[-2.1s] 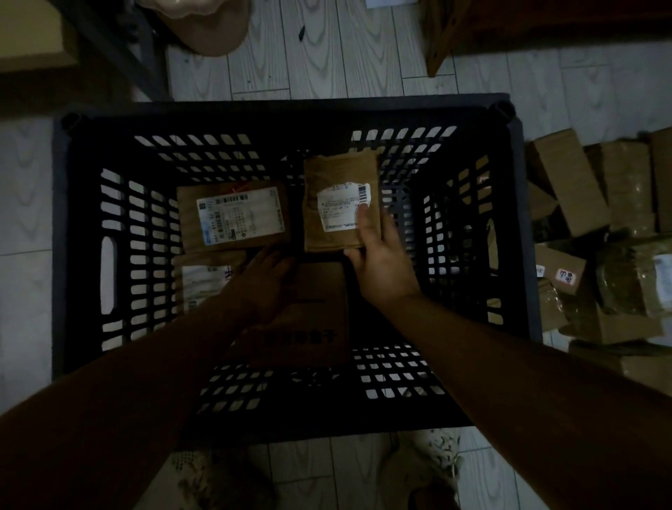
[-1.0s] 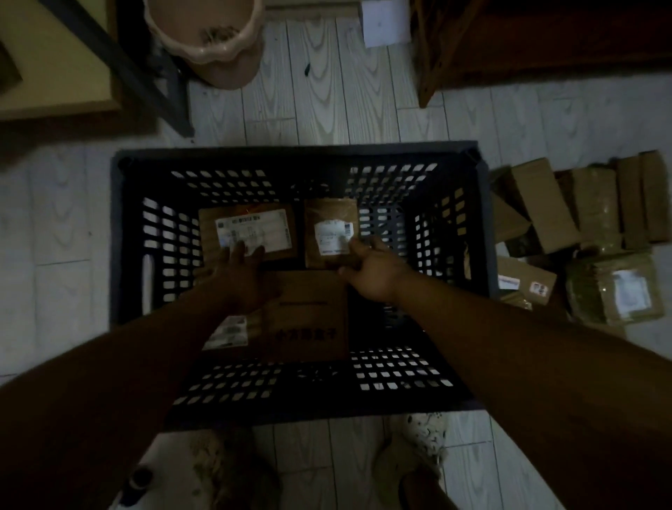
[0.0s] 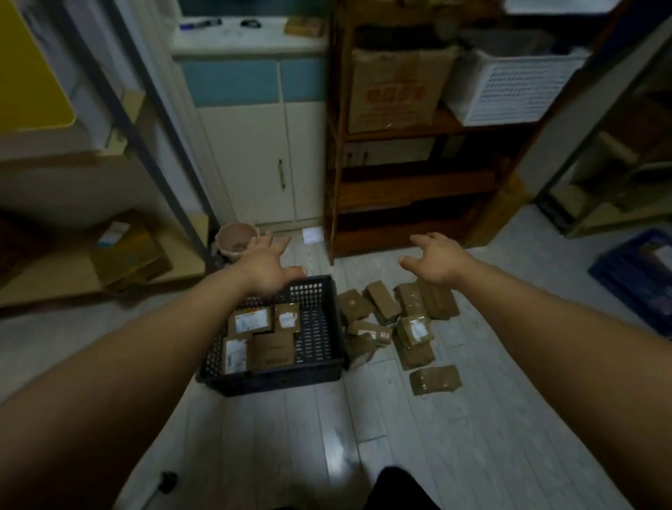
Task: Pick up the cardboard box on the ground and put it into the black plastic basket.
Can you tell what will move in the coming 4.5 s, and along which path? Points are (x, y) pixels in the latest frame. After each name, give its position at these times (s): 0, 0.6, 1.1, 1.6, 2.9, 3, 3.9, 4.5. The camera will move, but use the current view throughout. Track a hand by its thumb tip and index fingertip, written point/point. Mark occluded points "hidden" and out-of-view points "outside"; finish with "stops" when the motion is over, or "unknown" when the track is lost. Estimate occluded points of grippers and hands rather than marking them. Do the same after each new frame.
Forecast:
small box wrapped in shiny yellowish tape: (414, 331) (414, 331) (414, 331) (414, 331) (421, 290) (423, 278) (331, 226) (316, 229)
left hand: (305, 267)/(284, 229) (539, 279)/(505, 237) (481, 237)/(449, 221) (453, 276)/(430, 271) (425, 293)/(404, 283) (426, 282)/(405, 268) (332, 235)/(298, 219) (282, 232)/(264, 219)
right hand: (397, 254)/(413, 230) (665, 289)/(670, 264) (599, 246)/(602, 238) (497, 259)/(491, 257) (439, 283)/(431, 269) (444, 271)/(436, 255) (347, 258)/(341, 198) (324, 247)/(323, 208)

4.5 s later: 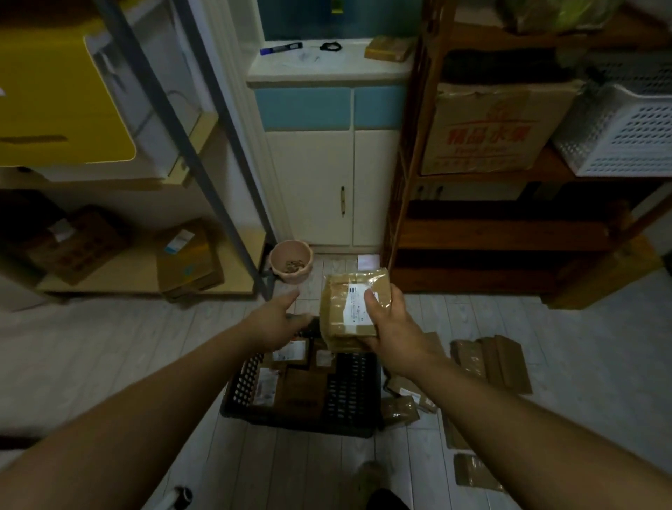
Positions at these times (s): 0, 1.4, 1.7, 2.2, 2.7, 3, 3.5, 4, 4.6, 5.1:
small box wrapped in shiny yellowish tape: (355, 308) (349, 354) (351, 356) (352, 361) stops
left hand: (312, 313)/(297, 286) (318, 376)/(322, 352) (318, 379)/(319, 355) (308, 368)/(307, 347) (301, 371)/(295, 331) (326, 386)/(316, 332) (496, 439)/(468, 360) (471, 440)/(445, 374) (424, 412)/(409, 376) (390, 414)/(388, 391)
right hand: (360, 337)/(367, 287) (353, 370)/(354, 345) (354, 371)/(357, 348) (346, 374)/(354, 352) (366, 379)/(378, 355) (436, 415)/(451, 384) outside (631, 467)/(628, 430) (460, 404)/(453, 378) (408, 420)/(401, 396)

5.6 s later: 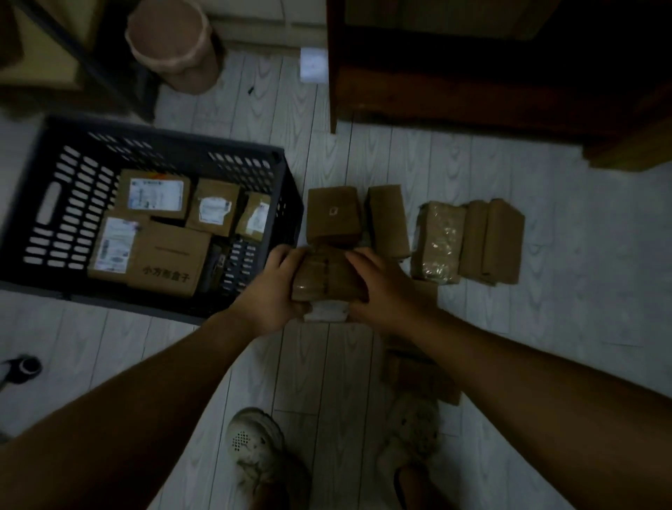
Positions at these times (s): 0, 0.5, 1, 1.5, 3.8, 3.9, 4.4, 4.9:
cardboard box with blue-cornered label: (328, 282) hidden hidden hidden (235, 270) stops

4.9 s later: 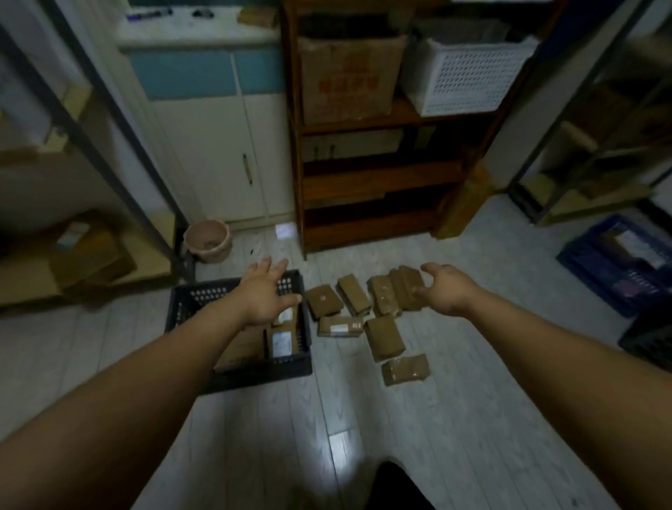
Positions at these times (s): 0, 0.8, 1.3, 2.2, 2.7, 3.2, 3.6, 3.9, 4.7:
larger plain cardboard box with label on one side: (384, 338) (384, 338) (384, 338) (384, 338) (388, 331) (393, 273) (417, 218) (412, 202) (243, 180)
left hand: (300, 294)/(283, 254) (440, 295)/(412, 261) (413, 283)/(391, 258) (385, 327)/(376, 324) (385, 330)/(380, 324) (385, 275)/(381, 272) (421, 229)/(382, 211) (391, 196)/(359, 184) (224, 211)/(211, 170)
right hand: (414, 285)/(420, 272) (532, 290)/(532, 267) (480, 269)/(485, 250) (399, 321)/(405, 313) (395, 326)/(398, 324) (407, 264)/(403, 264) (437, 213)/(432, 201) (424, 198)/(426, 175) (246, 211)/(269, 148)

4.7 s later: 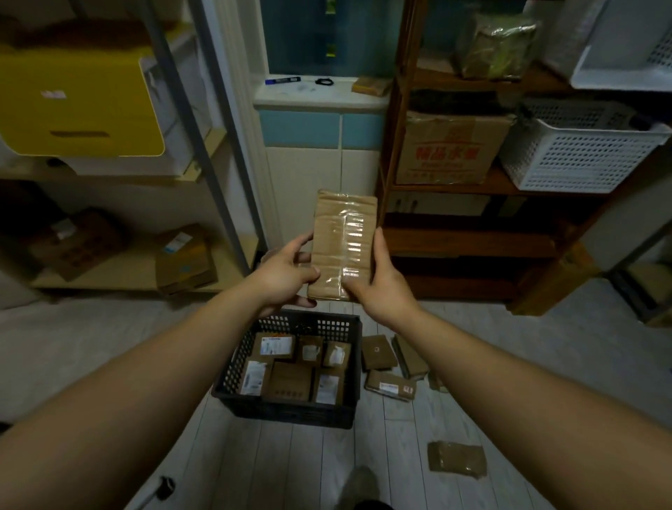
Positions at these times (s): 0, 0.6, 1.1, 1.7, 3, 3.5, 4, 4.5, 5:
larger plain cardboard box with label on one side: (342, 246) (332, 229) (293, 258) (316, 341) (330, 345) stops
left hand: (320, 271)/(315, 231) (314, 244)/(315, 221) (285, 250)/(286, 235) (303, 347)/(304, 327) (308, 334)/(305, 317) (294, 323)/(291, 301) (330, 331)/(321, 296) (521, 386)/(495, 336) (537, 388)/(510, 351)
right hand: (339, 275)/(371, 221) (302, 257)/(346, 219) (303, 276)/(315, 248) (333, 331)/(335, 326) (334, 346)/(342, 330) (362, 317)/(373, 309) (424, 367)/(446, 336) (629, 465)/(647, 422) (666, 461)/outside

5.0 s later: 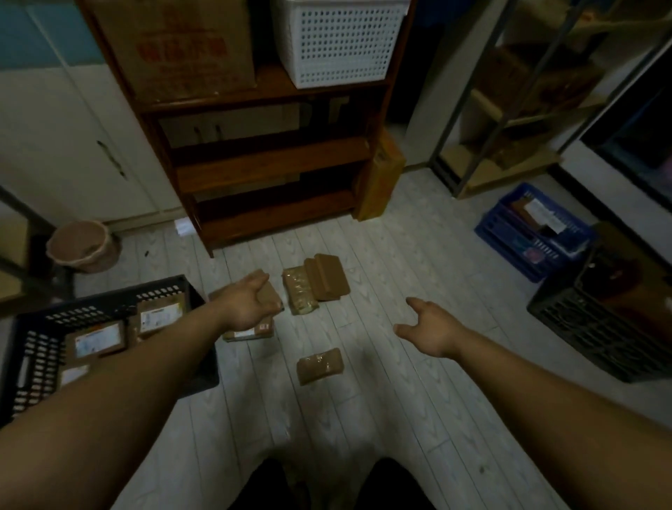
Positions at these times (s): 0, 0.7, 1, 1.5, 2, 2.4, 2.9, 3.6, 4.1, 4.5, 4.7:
oblong taped box with white and yellow label: (319, 366) (319, 366) (321, 365) (304, 329) (224, 242) (107, 202) outside outside (20, 302) (36, 335) (51, 353)
left hand: (282, 302)/(266, 271) (298, 347)/(279, 345) (306, 348)/(302, 359) (290, 337)/(282, 323) (196, 269)/(172, 233) (55, 235)/outside outside outside (7, 325)/(11, 283) (34, 341)/(25, 325) (46, 349)/(38, 332)
right hand: (390, 324)/(409, 295) (338, 334)/(347, 325) (330, 347)/(339, 354) (320, 320)/(321, 314) (258, 243)/(264, 219) (161, 232)/(193, 143) outside outside (34, 321)/(41, 277) (37, 359)/(73, 320) (61, 362)/(74, 335)

